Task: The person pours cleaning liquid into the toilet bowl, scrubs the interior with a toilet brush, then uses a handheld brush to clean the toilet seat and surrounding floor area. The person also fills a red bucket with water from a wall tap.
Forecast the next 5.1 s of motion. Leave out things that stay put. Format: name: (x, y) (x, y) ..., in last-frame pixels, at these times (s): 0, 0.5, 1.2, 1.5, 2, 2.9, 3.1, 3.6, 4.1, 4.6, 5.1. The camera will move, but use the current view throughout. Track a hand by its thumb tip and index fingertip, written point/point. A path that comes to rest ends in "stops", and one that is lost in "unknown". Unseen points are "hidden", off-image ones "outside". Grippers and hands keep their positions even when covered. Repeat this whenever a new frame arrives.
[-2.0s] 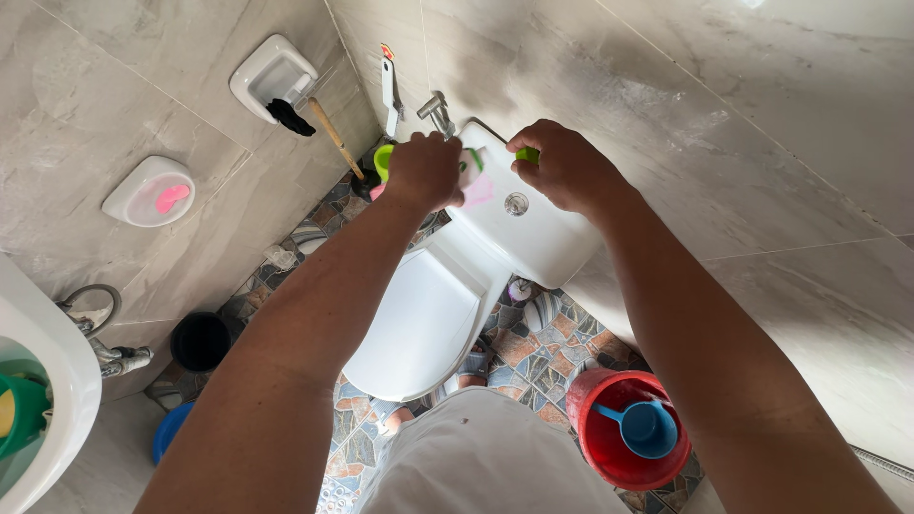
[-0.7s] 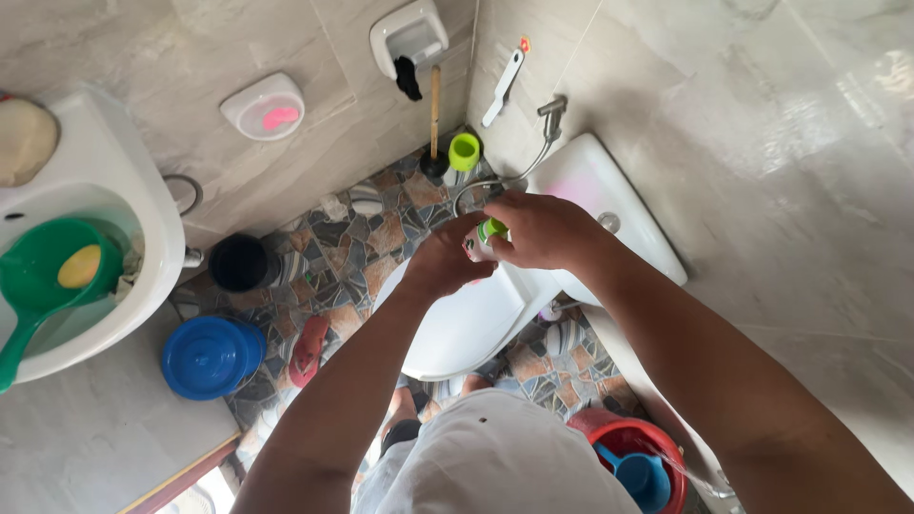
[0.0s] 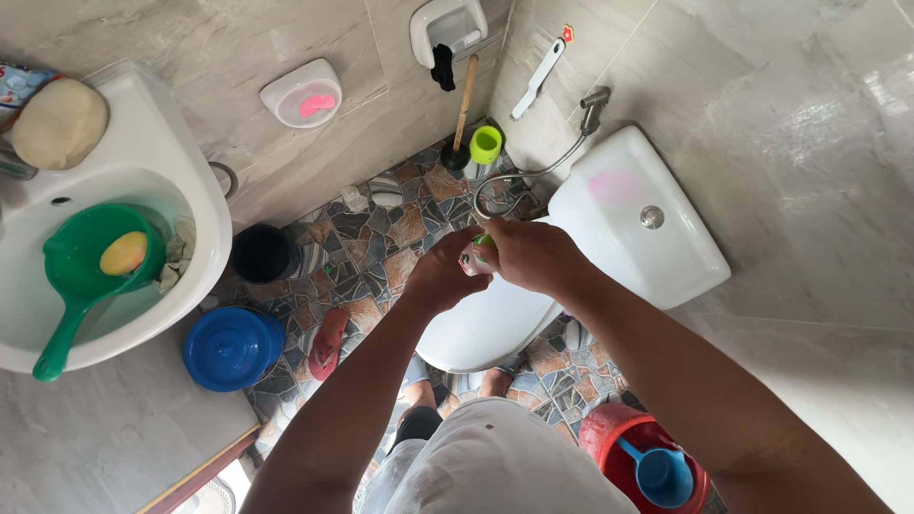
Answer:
pink and white cleaner bottle: (476, 258) (497, 240) (656, 222) (674, 212) (660, 178) (749, 184) stops
green bottle cap: (486, 241) (513, 227) (708, 212) (722, 197) (704, 172) hidden hidden (784, 167) stops
white handheld scrub brush: (537, 79) (537, 79) (537, 79) (537, 79) (537, 79) (381, 103) (380, 99) (444, 106) (649, 159) (638, 168) (676, 155)
left hand: (489, 283)/(480, 230) (510, 272)/(510, 216) (648, 247)/(652, 198) (596, 169)/(589, 157) (477, 88)/(472, 96) (390, 98)/(372, 100) (383, 91)/(371, 93) (458, 125)/(445, 129) (596, 208)/(594, 194) (595, 235)/(591, 222) (586, 233)/(581, 221)
right hand: (480, 248)/(494, 227) (504, 242)/(520, 226) (698, 207)/(718, 216) (706, 192)/(731, 204) (680, 165)/(708, 170) (412, 130)/(410, 106) (409, 122)/(410, 103) (443, 115)/(440, 132) (639, 202)/(651, 189) (643, 212)/(652, 195) (666, 203)/(677, 192)

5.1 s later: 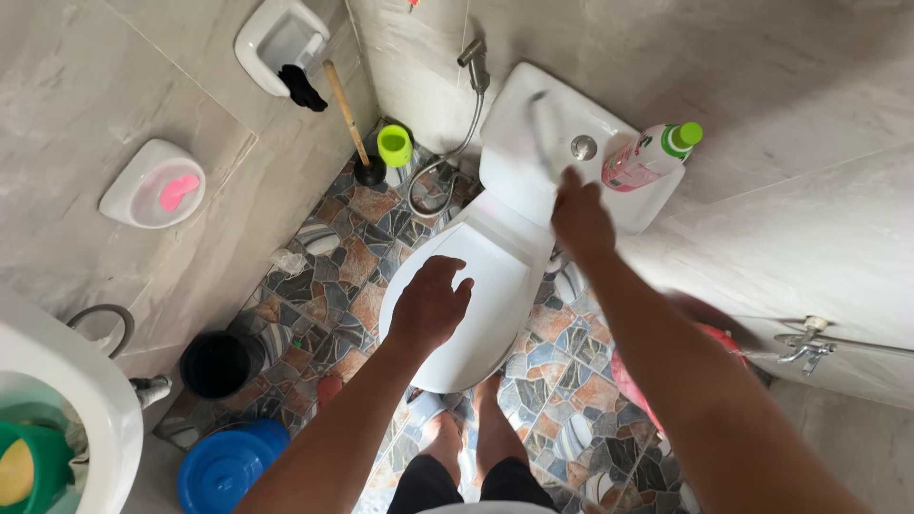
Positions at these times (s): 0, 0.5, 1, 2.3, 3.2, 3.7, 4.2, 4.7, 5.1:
white handheld scrub brush: (548, 140) (569, 135) (521, 211) (523, 235) (482, 203) (483, 220) (516, 247) (495, 244) (470, 200)
left hand: (467, 285)/(459, 268) (470, 297)/(460, 278) (474, 328)/(459, 306) (469, 368)/(458, 351) (465, 362)/(453, 345) (470, 353)/(460, 338) (472, 333)/(455, 308) (417, 276)/(388, 249) (435, 268)/(411, 237)
right hand: (556, 199)/(566, 181) (577, 182)/(585, 173) (563, 263)/(549, 230) (556, 243)/(557, 240) (510, 218)/(503, 196) (507, 241)/(506, 226) (541, 274)/(541, 254) (516, 271)/(514, 253) (494, 225)/(494, 213)

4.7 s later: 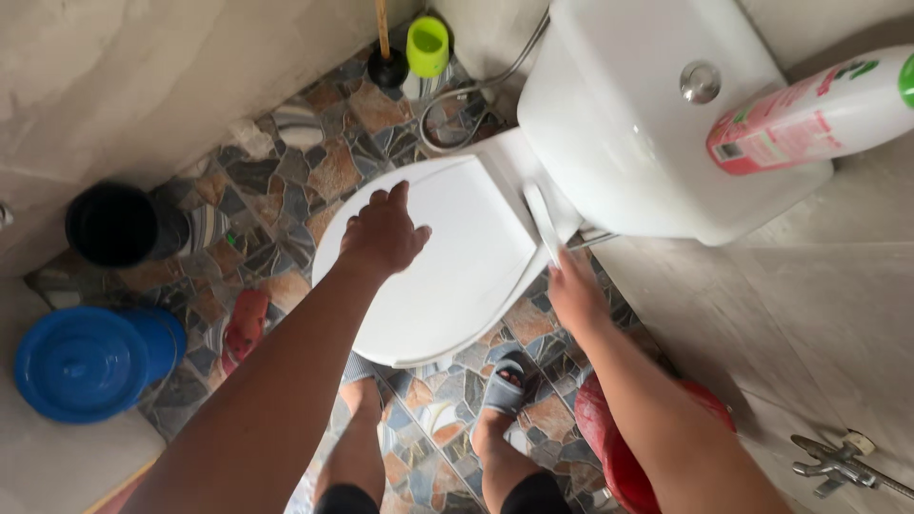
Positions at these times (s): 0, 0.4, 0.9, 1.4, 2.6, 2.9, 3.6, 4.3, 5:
pink and white cleaner bottle: (814, 117) (814, 117) (814, 117) (814, 117) (726, 156) (620, 239) (521, 259) (467, 250) (469, 229)
green bottle cap: outside outside outside outside (893, 143) (738, 247) (586, 281) (488, 253) (480, 232)
white handheld scrub brush: (543, 223) (526, 153) (566, 214) (588, 266) (721, 235) (717, 108) (718, 129) (613, 104) (567, 165)
left hand: (427, 230)/(398, 182) (453, 228)/(435, 176) (476, 234)/(464, 178) (693, 212)/(701, 130) (731, 161)/(701, 125) (624, 240)/(597, 202) (532, 264)/(514, 227) (481, 266)/(463, 226) (471, 242)/(462, 209)
right hand: (551, 266)/(556, 242) (541, 197)/(544, 182) (579, 258)/(582, 236) (598, 296)/(603, 274) (747, 306)/(756, 269) (732, 198)/(738, 167) (736, 201)/(746, 157) (663, 178)/(650, 130) (582, 204)/(586, 185)

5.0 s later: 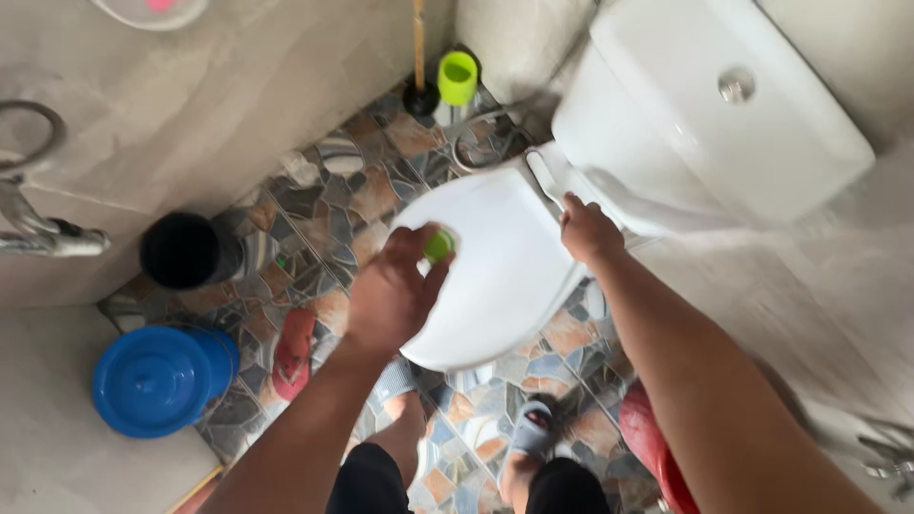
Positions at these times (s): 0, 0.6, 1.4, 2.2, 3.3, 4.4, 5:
pink and white cleaner bottle: (440, 246) (432, 242) (380, 238) (422, 211) (496, 267) (441, 281) (335, 304)
green bottle cap: (437, 244) (429, 241) (365, 235) (409, 196) (491, 249) (428, 264) (312, 304)
white handheld scrub brush: (547, 183) (541, 205) (529, 227) (498, 194) (507, 281) (521, 300) (457, 285)
left hand: (443, 258)/(433, 228) (444, 255)/(424, 230) (377, 243)/(356, 224) (408, 193)/(389, 183) (495, 249)/(483, 243) (436, 263)/(423, 248) (322, 296)/(303, 290)
right hand: (565, 219)/(568, 200) (562, 241)/(564, 226) (552, 259)/(550, 234) (524, 220)/(522, 198) (516, 321)/(524, 301) (518, 344)/(531, 323) (471, 337)/(481, 310)

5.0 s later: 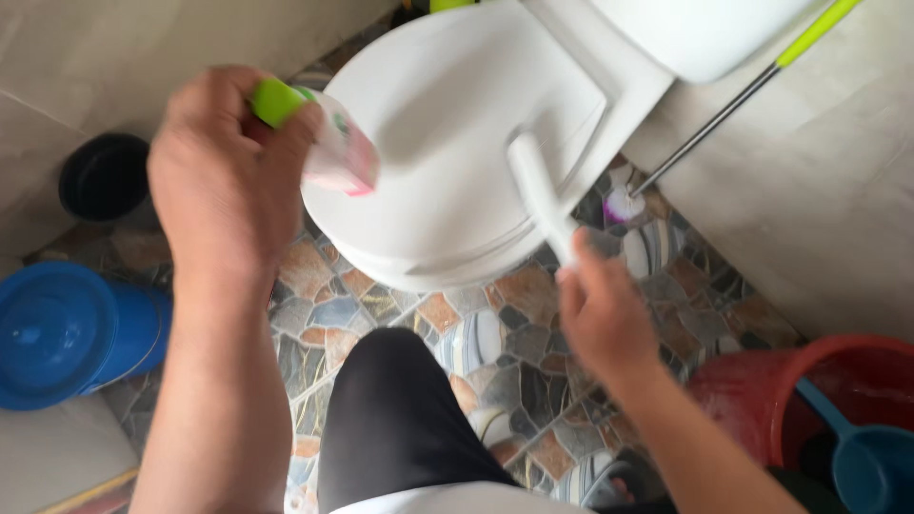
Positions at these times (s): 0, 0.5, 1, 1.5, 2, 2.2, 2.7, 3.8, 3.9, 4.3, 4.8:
pink and white cleaner bottle: (331, 143) (216, 294) (268, 357) (298, 334) stops
green bottle cap: (274, 101) (172, 294) (245, 357) (267, 346) (290, 333) stops
white handheld scrub brush: (541, 197) (283, 255) (281, 294) (335, 213) (633, 69) (591, 129) (651, 143) (667, 129) (680, 106) (681, 97) (689, 97)
left hand: (309, 134)/(274, 116) (211, 290)/(180, 286) (262, 351)/(244, 353) (284, 286)/(247, 275) (518, 160)/(490, 138) (548, 186)/(509, 156) (542, 189)/(510, 172) (569, 179)/(560, 134) (571, 179)/(562, 136) (574, 178)/(562, 139) (568, 150)/(557, 135)
right hand: (564, 283)/(580, 239) (349, 314)/(343, 270) (328, 318)/(322, 291) (396, 261)/(393, 223) (662, 123)/(671, 93) (637, 201)/(640, 169) (674, 186)/(685, 154) (664, 161)/(650, 164) (670, 139)/(656, 146) (678, 122)/(672, 124) (681, 129)/(676, 129)

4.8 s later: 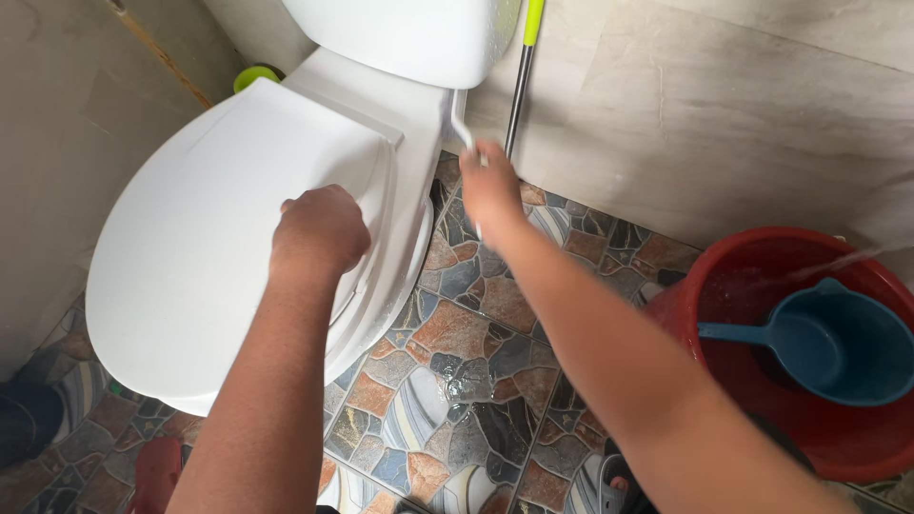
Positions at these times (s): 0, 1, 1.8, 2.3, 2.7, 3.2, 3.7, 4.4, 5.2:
white handheld scrub brush: (461, 121) (443, 181) (430, 207) (436, 219) (406, 278) (413, 269) (371, 171) (421, 220) (446, 361)
white toilet lid and seat: (240, 237) (240, 237) (240, 237) (240, 237) (231, 203) (207, 221) (111, 175) (154, 223) (248, 255)
left hand: (344, 229)/(337, 214) (383, 216)/(343, 172) (371, 273)/(342, 208) (361, 266)/(337, 223) (343, 257)/(331, 215) (291, 291)/(289, 270) (208, 231)/(205, 213) (251, 288)/(237, 274) (358, 335)/(353, 316)
right hand: (468, 155)/(470, 153) (460, 230)/(473, 198) (459, 275)/(471, 234) (475, 278)/(480, 237) (456, 335)/(454, 282) (467, 312)/(459, 265) (423, 197)/(405, 163) (472, 263)/(456, 214) (496, 392)/(480, 359)

